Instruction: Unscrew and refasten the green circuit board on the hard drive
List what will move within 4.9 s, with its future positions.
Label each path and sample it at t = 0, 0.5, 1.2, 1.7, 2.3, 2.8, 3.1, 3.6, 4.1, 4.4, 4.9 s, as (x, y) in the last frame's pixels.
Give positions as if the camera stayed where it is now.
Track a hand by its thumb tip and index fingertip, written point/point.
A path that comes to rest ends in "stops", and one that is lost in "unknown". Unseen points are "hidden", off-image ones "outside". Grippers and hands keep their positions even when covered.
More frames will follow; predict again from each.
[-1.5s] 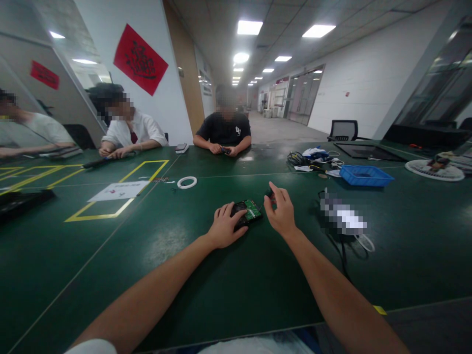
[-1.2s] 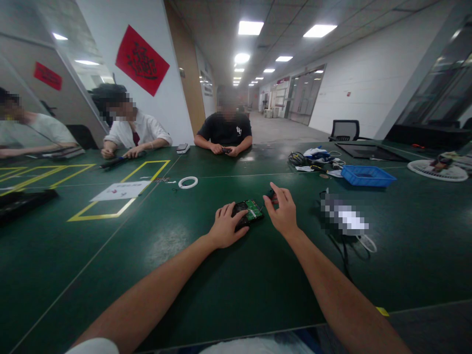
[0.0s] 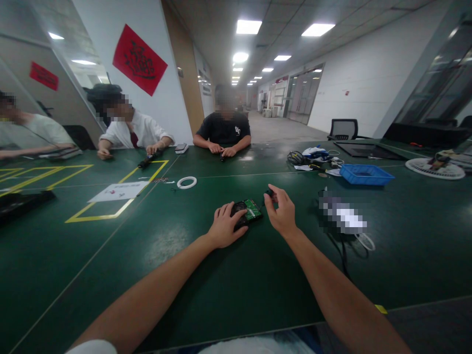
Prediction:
black hard drive: (245, 213) (245, 214) (245, 214) (245, 214) (243, 225) (244, 218) (241, 212) (232, 210) (188, 203) (157, 200) (159, 197)
green circuit board: (252, 209) (252, 209) (252, 209) (252, 209) (243, 214) (244, 206) (241, 200) (235, 197) (190, 195) (162, 191) (177, 195)
black-handled screwdriver: (269, 195) (270, 196) (269, 198) (274, 201) (280, 233) (273, 230) (271, 228) (264, 230) (272, 225) stops
left hand: (245, 228)/(246, 210) (245, 228)/(246, 210) (245, 228)/(246, 210) (245, 227)/(243, 206) (238, 210)/(228, 220) unknown
right hand: (267, 196)/(268, 185) (267, 196)/(270, 187) (262, 200)/(267, 183) (273, 195)/(277, 184) (257, 215)/(260, 220) (254, 213)/(250, 216) (256, 211)/(253, 204) (248, 211)/(246, 204) (259, 211)/(258, 208) stops

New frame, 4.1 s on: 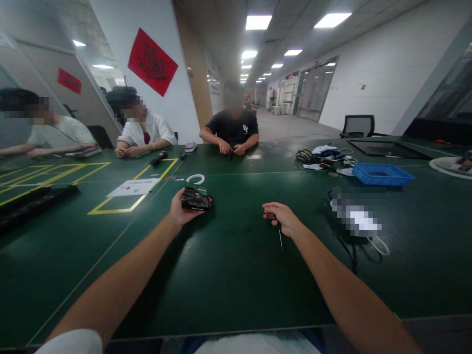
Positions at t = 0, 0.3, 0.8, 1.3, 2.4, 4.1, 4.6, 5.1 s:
black hard drive: (196, 200) (167, 196) (169, 193) (171, 190) (270, 221) stops
green circuit board: (198, 192) (172, 187) (185, 192) (199, 196) (199, 196) (174, 199) (174, 200) hidden
black-handled screwdriver: (279, 224) (279, 223) (279, 223) (279, 224) (296, 224) (292, 222) stops
left hand: (188, 188)/(203, 190) (163, 184)/(175, 189) unknown
right hand: (266, 210)/(264, 206) (267, 209)/(266, 206) (268, 209)/(267, 205) (267, 209)/(266, 206) (279, 201)/(280, 205) (274, 203)/(274, 205) stops

